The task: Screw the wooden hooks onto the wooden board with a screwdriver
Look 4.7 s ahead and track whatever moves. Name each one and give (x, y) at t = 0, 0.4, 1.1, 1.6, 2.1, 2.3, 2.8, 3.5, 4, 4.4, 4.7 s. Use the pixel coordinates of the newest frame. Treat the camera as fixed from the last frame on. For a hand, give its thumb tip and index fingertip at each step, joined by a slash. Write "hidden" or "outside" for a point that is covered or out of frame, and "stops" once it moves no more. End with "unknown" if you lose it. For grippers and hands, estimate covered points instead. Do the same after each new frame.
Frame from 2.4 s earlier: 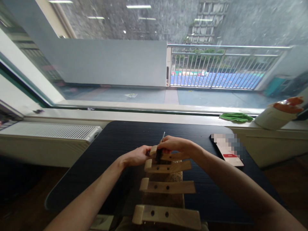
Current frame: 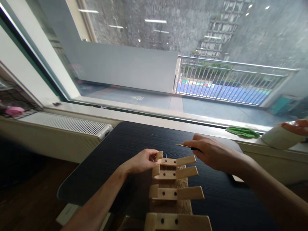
black-handled screwdriver: (192, 148) (174, 153) (168, 153) (168, 154) (166, 156) stops
right hand: (198, 150)/(185, 146) (176, 153)/(174, 157) (173, 155)/(169, 156) (173, 155)/(169, 157) (167, 158)/(167, 162) (165, 159)/(165, 161) (166, 158)/(166, 159) (168, 156)/(167, 159) (168, 156)/(168, 159) (163, 159)/(163, 160) (168, 155)/(166, 157)

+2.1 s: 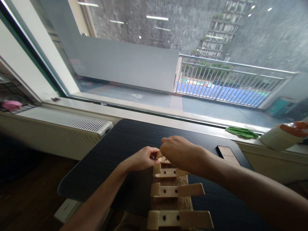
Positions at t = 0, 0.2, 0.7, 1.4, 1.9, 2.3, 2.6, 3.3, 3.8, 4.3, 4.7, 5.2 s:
black-handled screwdriver: (168, 153) (168, 154) (166, 156) (167, 156) (167, 156) (167, 156) (168, 156) (175, 154) hidden hidden hidden hidden
left hand: (160, 163)/(162, 162) (159, 162)/(162, 161) (160, 163)/(162, 162) (161, 163)/(162, 162) (161, 162)/(162, 162) (158, 162)/(159, 162) (161, 163)/(162, 162) (165, 163)/(166, 159) (166, 163)/(165, 160) (166, 167)/(167, 162) stops
right hand: (170, 156)/(169, 159) (167, 156)/(167, 158) (169, 155)/(169, 157) (170, 154)/(169, 157) (170, 153)/(170, 156) (165, 157)/(165, 157) (170, 153)/(168, 155) (183, 155)/(179, 158) (169, 156)/(168, 156) (170, 159)/(168, 159) (170, 161)/(169, 160) (171, 160)/(171, 158)

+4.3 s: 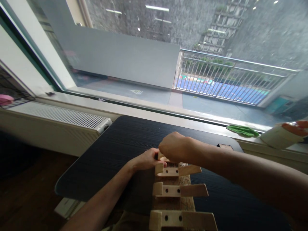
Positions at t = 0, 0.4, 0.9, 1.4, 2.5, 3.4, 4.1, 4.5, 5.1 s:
black-handled screwdriver: hidden hidden hidden hidden (170, 151) (173, 150) (173, 148) stops
left hand: (167, 166)/(168, 161) (167, 166)/(168, 160) (167, 167)/(167, 163) (167, 166)/(167, 162) (169, 160)/(166, 159) (171, 158)/(165, 158) (172, 157)/(170, 160) stops
right hand: (172, 158)/(169, 158) (172, 160)/(171, 159) (173, 159)/(173, 157) (173, 160)/(169, 155) (176, 155)/(171, 153) (178, 150)/(176, 151) (179, 147)/(176, 149) (179, 143)/(176, 147) (177, 141)/(177, 144)

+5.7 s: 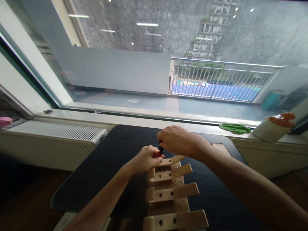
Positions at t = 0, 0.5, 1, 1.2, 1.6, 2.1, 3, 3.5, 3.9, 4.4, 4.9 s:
black-handled screwdriver: (161, 148) (161, 148) (161, 148) (162, 149) (161, 149) (161, 150) (160, 150) (161, 151) stops
left hand: (162, 159)/(163, 160) (162, 160)/(163, 160) (162, 160)/(163, 161) (162, 160)/(163, 161) (162, 160)/(163, 161) (161, 160)/(163, 162) (158, 162)/(157, 159) (159, 163)/(155, 163) (161, 163)/(157, 163) (163, 162)/(161, 163) (163, 160)/(161, 163)
right hand: (164, 144)/(164, 146) (166, 144)/(165, 146) (166, 146)/(161, 145) (166, 144)/(165, 147) (166, 146)/(163, 147) (162, 145)/(164, 146) (164, 146)/(164, 148) (161, 146)/(164, 148) (162, 151)/(160, 151) (161, 151)/(161, 152) (164, 150)/(161, 149)

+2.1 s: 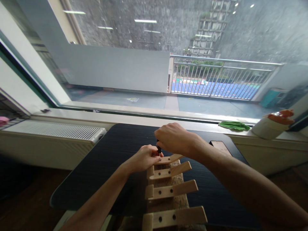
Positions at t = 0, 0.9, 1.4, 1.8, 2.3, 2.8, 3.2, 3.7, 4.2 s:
left hand: (160, 158)/(162, 160) (157, 160)/(156, 157) (158, 161)/(154, 161) (160, 161)/(156, 161) (162, 160)/(160, 161) stops
right hand: (161, 143)/(163, 144) (162, 144)/(162, 146) (159, 144)/(163, 146) (160, 149)/(159, 149) (160, 149)/(159, 150) (163, 148)/(160, 147) stops

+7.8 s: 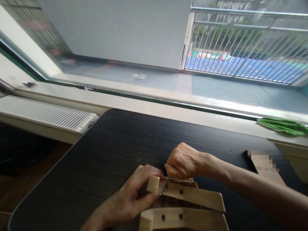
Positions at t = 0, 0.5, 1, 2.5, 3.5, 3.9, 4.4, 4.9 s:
black-handled screwdriver: (167, 180) (168, 180) (169, 179) (166, 183) (168, 194) (170, 180) (204, 190) (186, 212)
wooden board with hooks: (178, 208) (179, 200) (180, 195) outside (181, 201) (181, 206) outside outside
left hand: (155, 195)/(162, 181) (156, 195)/(161, 183) (154, 196)/(161, 182) (154, 207)/(159, 189) (156, 203)/(165, 185) (155, 202)/(163, 185) (155, 216)/(163, 195) (152, 217)/(160, 194)
right hand: (171, 165)/(179, 170) (170, 168)/(177, 172) (169, 168)/(177, 170) (170, 175)/(170, 178) (168, 181)/(174, 182) (170, 170)/(178, 173) (216, 205)/(203, 188) (201, 229)/(194, 214)

